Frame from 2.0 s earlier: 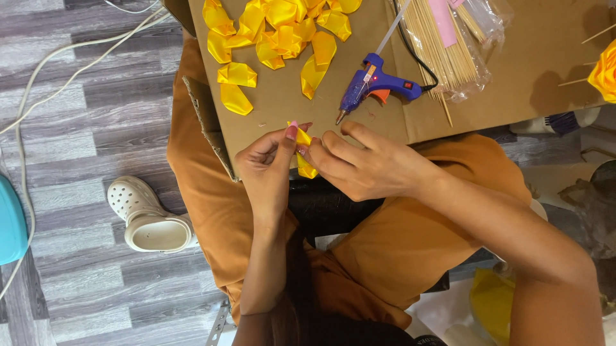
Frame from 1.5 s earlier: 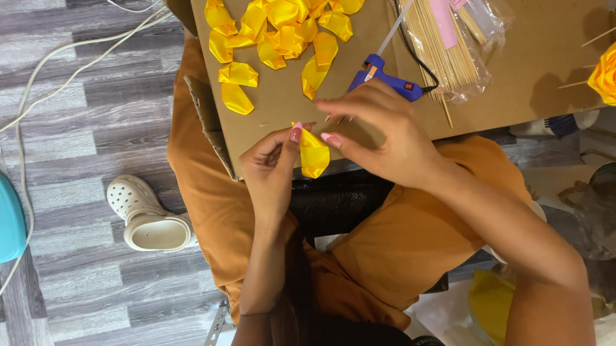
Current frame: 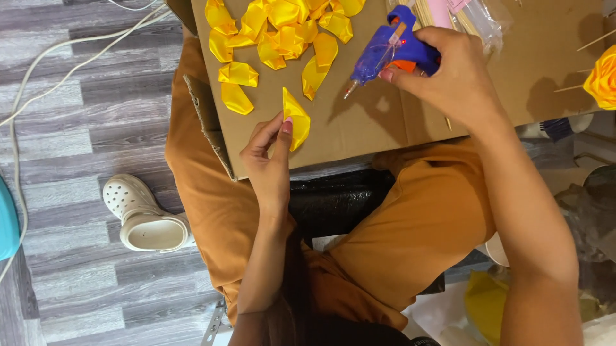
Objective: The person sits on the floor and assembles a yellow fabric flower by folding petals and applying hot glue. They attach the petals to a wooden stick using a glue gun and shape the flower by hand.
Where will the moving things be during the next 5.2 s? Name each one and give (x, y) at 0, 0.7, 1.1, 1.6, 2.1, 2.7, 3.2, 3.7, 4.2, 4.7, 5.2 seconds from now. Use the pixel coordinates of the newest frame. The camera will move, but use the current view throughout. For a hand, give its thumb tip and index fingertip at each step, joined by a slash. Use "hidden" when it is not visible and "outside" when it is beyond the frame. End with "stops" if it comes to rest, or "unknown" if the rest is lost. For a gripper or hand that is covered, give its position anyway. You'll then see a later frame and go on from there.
yellow satin ribbon petal: (296, 120) (313, 130) (313, 132) (311, 131) (311, 129) (312, 126) (321, 128) (332, 131) (333, 143) (333, 144) (338, 155)
blue hot glue gun: (390, 48) (354, 57) (354, 60) (352, 61) (351, 68) (389, 53) (374, 78) (392, 72) stops
left hand: (287, 123)/(288, 111) (302, 131)/(303, 117) (301, 131)/(302, 115) (301, 129)/(302, 114) (302, 128)/(302, 113) (303, 128)/(302, 117) (315, 131)/(311, 118) (330, 135)/(326, 117) (315, 134)/(324, 125) (317, 137)/(322, 128) (320, 140)/(325, 132)
right hand: (385, 75)/(413, 70) (362, 79)/(382, 46) (364, 81)/(382, 51) (360, 75)/(383, 47) (357, 72)/(378, 44) (383, 78)/(400, 60) (368, 96)/(366, 72) (333, 122)/(325, 107) (334, 132)/(323, 121) (332, 134)/(321, 122) (328, 140)/(321, 129)

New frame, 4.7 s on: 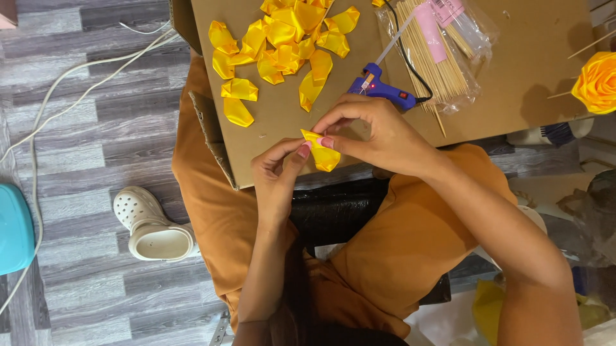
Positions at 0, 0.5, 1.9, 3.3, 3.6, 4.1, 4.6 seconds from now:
yellow satin ribbon petal: (323, 154) (328, 164) (329, 169) (328, 163) (330, 160) (328, 163) (313, 137)
left hand: (309, 147)/(314, 139) (312, 150)/(317, 143) (317, 162)/(321, 149) (318, 148)/(320, 147) (315, 145)/(322, 147) (321, 149)/(321, 147) (301, 138)/(302, 133)
right hand: (321, 144)/(311, 134) (318, 150)/(311, 140) (329, 147)/(316, 149) (325, 141)/(321, 135) (326, 140)/(324, 134) (324, 143)/(318, 136) (324, 147)/(321, 146)

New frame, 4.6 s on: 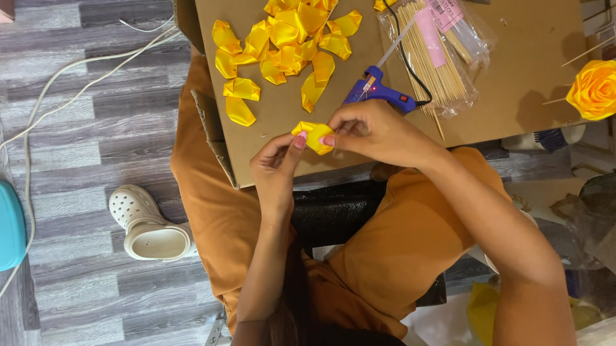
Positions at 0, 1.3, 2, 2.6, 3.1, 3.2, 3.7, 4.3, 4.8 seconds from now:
yellow satin ribbon petal: (315, 136) (306, 131) (273, 118) (299, 121) (322, 128) (318, 128) (292, 119) stops
blue hot glue gun: (373, 89) (373, 89) (364, 93) (361, 70) (346, 88) (343, 88) (341, 82) (334, 88) (334, 89)
left hand: (303, 137)/(304, 132) (308, 141)/(310, 130) (266, 129)/(276, 137) (287, 133)/(288, 122) (307, 140)/(318, 149) (304, 139)/(313, 146) (282, 131)/(295, 140) stops
right hand: (326, 146)/(323, 146) (320, 123)/(316, 128) (369, 114)/(385, 90) (355, 101)/(358, 84) (332, 119)/(328, 86) (330, 119)/(330, 94) (353, 93)/(371, 75) (344, 94)/(361, 77) (344, 95)/(359, 76)

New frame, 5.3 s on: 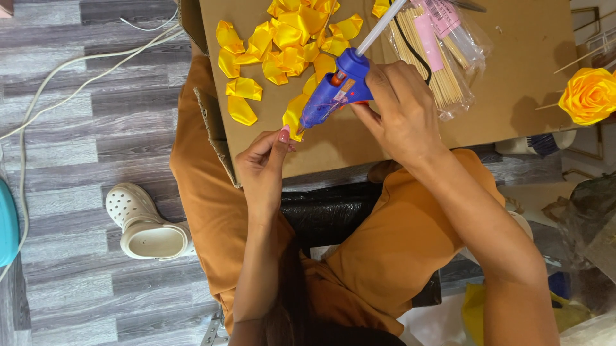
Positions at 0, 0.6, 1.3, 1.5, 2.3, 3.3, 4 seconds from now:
yellow satin ribbon petal: (293, 120) (294, 119) (297, 122) (298, 121) (298, 122) (303, 124) (340, 138)
blue hot glue gun: (342, 86) (346, 81) (354, 73) (356, 70) (361, 64) (365, 76) (353, 96)
left hand: (286, 132)/(296, 139) (285, 134)/(294, 137) (286, 135)/(295, 139) (286, 136)/(296, 144) (284, 136)/(295, 146) (286, 138)/(296, 150) (323, 148)/(329, 150)
right hand: (349, 93)/(365, 75) (355, 88)/(372, 72) (364, 80)/(384, 64) (364, 77)/(386, 61) (375, 72)/(393, 55) (364, 101)/(372, 77) (364, 117)/(349, 109)

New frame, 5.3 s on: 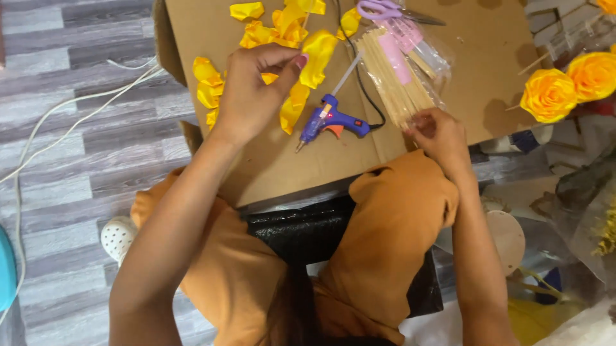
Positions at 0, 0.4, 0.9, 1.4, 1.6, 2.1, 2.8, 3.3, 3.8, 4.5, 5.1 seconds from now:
yellow satin ribbon petal: (317, 58) (301, 61) (268, 56) (321, 108) (314, 105) (309, 94) (321, 102) (313, 111) (290, 90) stops
wooden skewer: hidden (411, 118) (454, 130) (437, 46) (404, 53) (387, 81) (389, 89) (376, 98) (347, 96) (333, 97) (330, 106)
left hand: (302, 59)/(307, 74) (281, 67)/(290, 76) (249, 57)/(261, 71) (304, 108)/(309, 118) (299, 108)/(304, 115) (289, 93)/(293, 103) (300, 104)/(306, 114) (311, 102)/(321, 91) (286, 75)/(297, 72) stops
right hand: (405, 130)/(417, 119) (416, 147)/(414, 115) (481, 157)/(468, 159) (432, 82)/(413, 46) (400, 89)/(380, 84) (385, 87)/(360, 65) (356, 95)/(352, 84) (341, 103)/(337, 95) (339, 94)/(326, 98) (326, 97)/(316, 97) (319, 105)/(319, 104)

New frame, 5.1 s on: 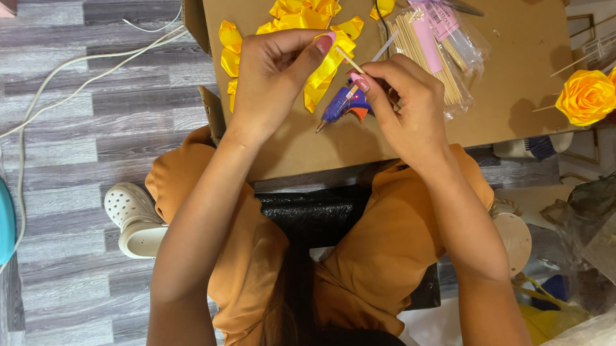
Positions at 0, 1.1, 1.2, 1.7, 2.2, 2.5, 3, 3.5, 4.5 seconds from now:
yellow satin ribbon petal: (329, 60) (326, 61) (327, 62) (332, 82) (330, 94) (321, 96) (319, 98) (322, 101) (328, 106)
wooden skewer: (371, 79) (379, 82) (380, 82) (383, 102) (401, 102) (398, 103) (391, 105) stops
left hand: (330, 40)/(340, 36) (328, 40)/(338, 38) (327, 42)/(337, 38) (333, 64)/(341, 58) (322, 81)/(328, 71) (314, 78)/(321, 71) (312, 78)/(321, 76) (315, 85)/(324, 78) (321, 95)/(337, 86)
right hand: (360, 76)/(359, 77) (364, 74)/(361, 72) (364, 75)/(361, 72) (368, 98)/(369, 89) (372, 91)/(366, 81) (362, 89)/(354, 83) (355, 96)/(349, 91) (353, 97)/(348, 82) (361, 102)/(347, 79)

